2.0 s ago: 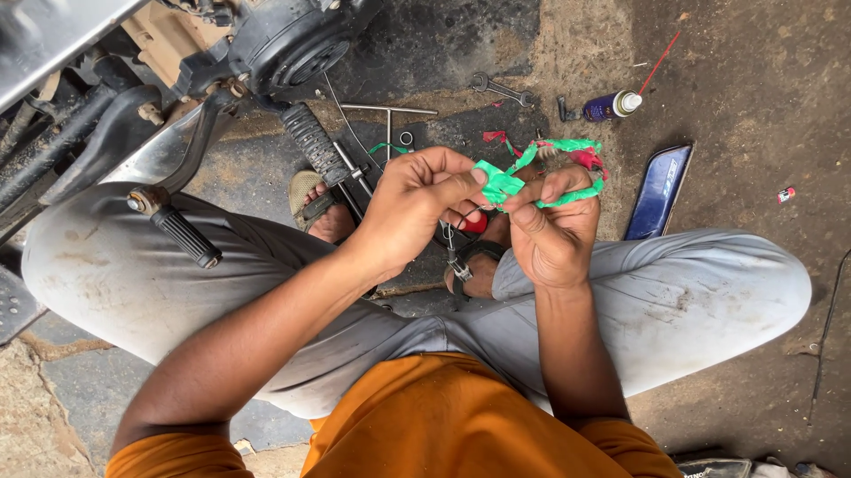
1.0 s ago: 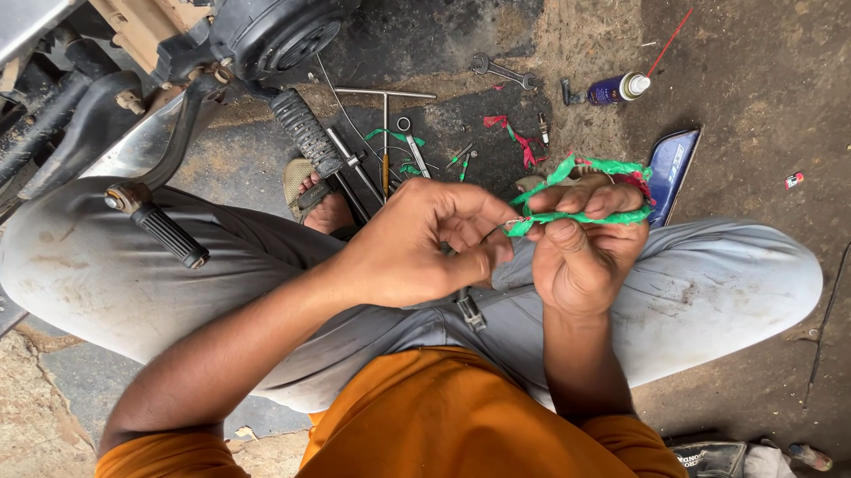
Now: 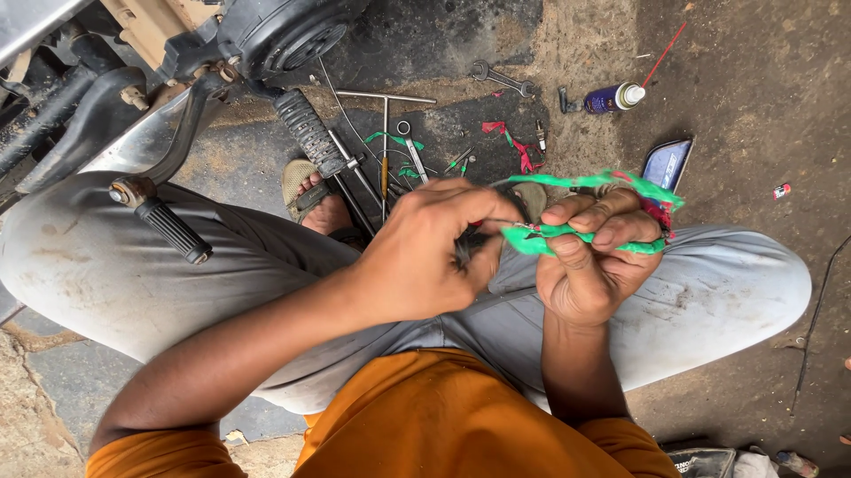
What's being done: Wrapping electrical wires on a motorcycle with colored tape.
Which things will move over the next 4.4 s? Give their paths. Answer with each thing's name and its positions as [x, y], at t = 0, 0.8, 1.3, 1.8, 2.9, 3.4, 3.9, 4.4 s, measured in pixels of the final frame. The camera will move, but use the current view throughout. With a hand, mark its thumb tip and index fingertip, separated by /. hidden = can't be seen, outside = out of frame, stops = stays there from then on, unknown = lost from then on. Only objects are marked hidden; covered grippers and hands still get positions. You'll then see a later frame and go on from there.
green and pink taped wire with spark plug: [598, 212] [582, 207] [577, 211] [570, 197] [564, 215] [555, 213] [559, 197] [552, 203]
left hand: [493, 249]/[510, 227] [495, 224]/[496, 208] [493, 194]/[493, 198] [497, 215]/[505, 203] [478, 179]/[474, 191] [409, 163]/[456, 162] [463, 218]/[408, 236] [474, 247]/[485, 221]
right hand: [562, 238]/[600, 237] [526, 230]/[554, 228] [521, 234]/[555, 237] [518, 236]/[530, 218] [504, 229]/[519, 233] [516, 250]/[528, 238] [555, 239]/[548, 222] [506, 245]/[516, 235]

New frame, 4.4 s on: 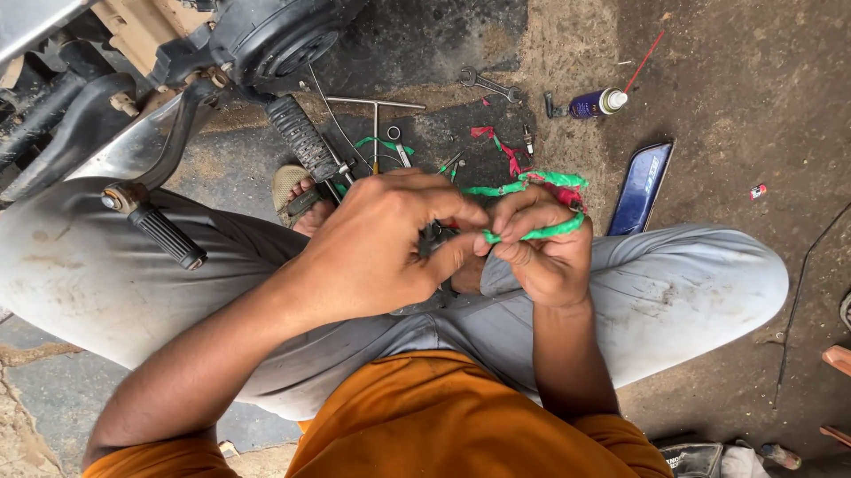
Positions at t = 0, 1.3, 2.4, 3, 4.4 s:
green and pink taped wire with spark plug: [545, 206] [537, 186] [561, 187] [588, 126] [639, 37]
left hand: [471, 249]/[481, 223] [468, 225]/[466, 211] [486, 214]/[503, 206] [474, 211]/[422, 191] [472, 102]/[452, 120]
right hand: [500, 247]/[509, 238] [495, 219]/[497, 207] [508, 236]/[522, 201] [513, 212]/[518, 183] [513, 97]/[551, 57]

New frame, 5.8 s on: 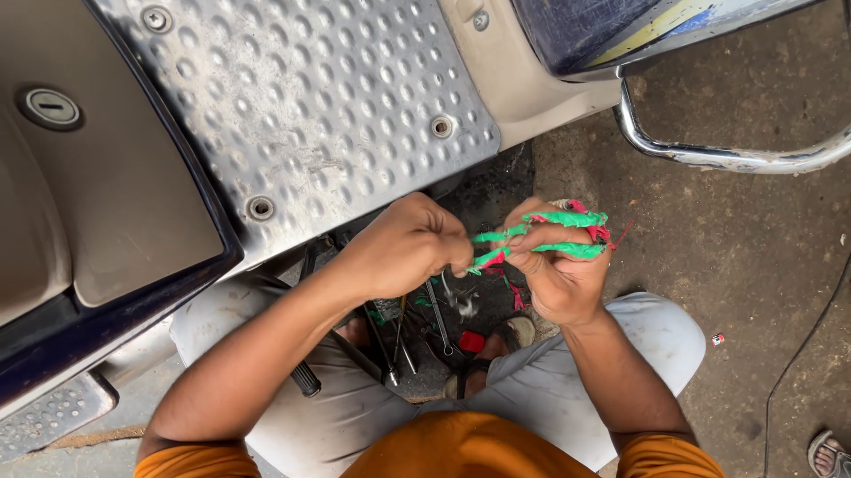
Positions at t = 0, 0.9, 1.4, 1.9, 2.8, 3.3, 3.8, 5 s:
green and pink taped wire with spark plug: [545, 235] [523, 224] [503, 216] [469, 212] [467, 201] [495, 223] [483, 226] [493, 228]
left hand: [461, 256]/[458, 276] [490, 243]/[475, 258] [499, 239]/[504, 231] [473, 206]/[485, 205] [488, 216]/[479, 221] [502, 239]/[526, 231] [494, 235]/[502, 243] [488, 236]/[499, 243]
right hand: [503, 255]/[517, 247] [497, 267]/[504, 247] [484, 269]/[486, 236] [502, 251]/[506, 202] [527, 289]/[526, 287] [519, 270]/[516, 250] [518, 269]/[504, 264] [524, 288]/[522, 283]

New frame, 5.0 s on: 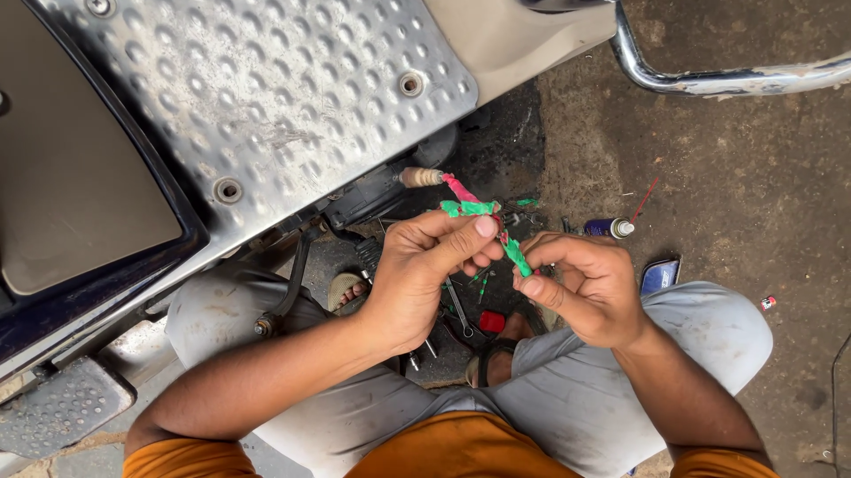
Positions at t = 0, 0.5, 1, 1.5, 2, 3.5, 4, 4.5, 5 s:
green and pink taped wire with spark plug: [489, 216] [481, 220] [496, 237] [538, 247] [536, 250] [552, 252] [544, 264] [549, 265] [546, 273]
left hand: [481, 228]/[496, 233] [478, 230]/[488, 250] [511, 271]/[510, 276] [502, 279]/[455, 286] [510, 284]/[519, 262] [508, 274]/[515, 260] [501, 279]/[506, 281] [508, 304]/[509, 282] [505, 299]/[501, 293]
right hand: [529, 281]/[526, 275] [531, 279]/[518, 277] [547, 256]/[521, 240] [545, 237]/[539, 234] [544, 252]/[535, 237] [536, 274]/[557, 219] [534, 285]/[544, 231] [539, 292]/[550, 236] [530, 303]/[545, 250]

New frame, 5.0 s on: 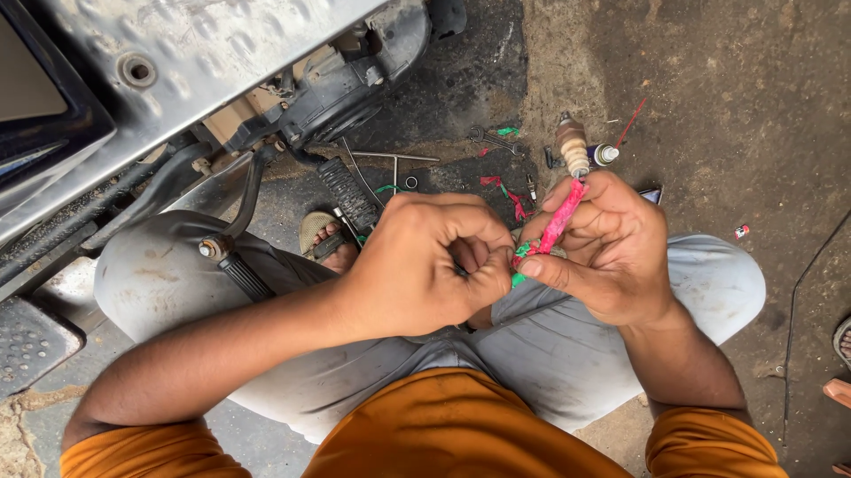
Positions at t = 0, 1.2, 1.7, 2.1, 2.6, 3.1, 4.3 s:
green and pink taped wire with spark plug: [552, 232] [552, 233] [556, 233] [559, 232] [557, 237] [539, 243] [552, 201]
left hand: [505, 263]/[500, 256] [502, 259]/[499, 251] [511, 252]/[510, 253] [509, 255]/[511, 258] [503, 254]/[501, 260] [500, 262]/[480, 263] [514, 257]/[504, 222]
right hand: [531, 265]/[550, 205] [525, 263]/[555, 222] [533, 271]/[557, 200] [536, 263]/[555, 208] [540, 277]/[552, 217] [535, 281]/[530, 233] [554, 223]/[558, 178]

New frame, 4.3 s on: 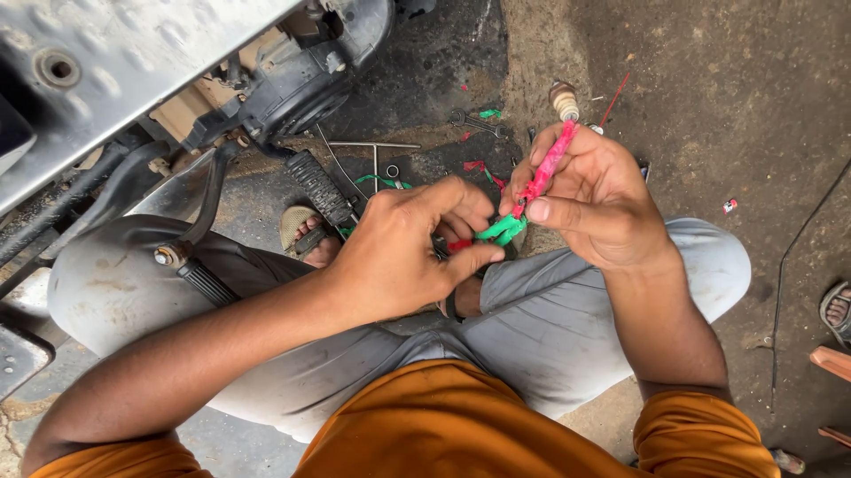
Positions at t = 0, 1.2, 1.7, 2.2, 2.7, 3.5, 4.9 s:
green and pink taped wire with spark plug: [532, 193] [536, 194] [531, 194] [534, 194] [540, 190] [554, 187] [547, 195]
left hand: [495, 252]/[483, 217] [483, 234]/[492, 216] [468, 218]/[473, 212] [477, 215]/[482, 217] [478, 213]/[487, 220] [444, 235]/[476, 213] [455, 187]/[452, 186]
right hand: [535, 215]/[538, 168] [508, 221]/[534, 167] [505, 217]/[532, 163] [501, 214]/[532, 168] [508, 210]/[538, 171] [526, 207]/[560, 162] [522, 212]/[566, 183]

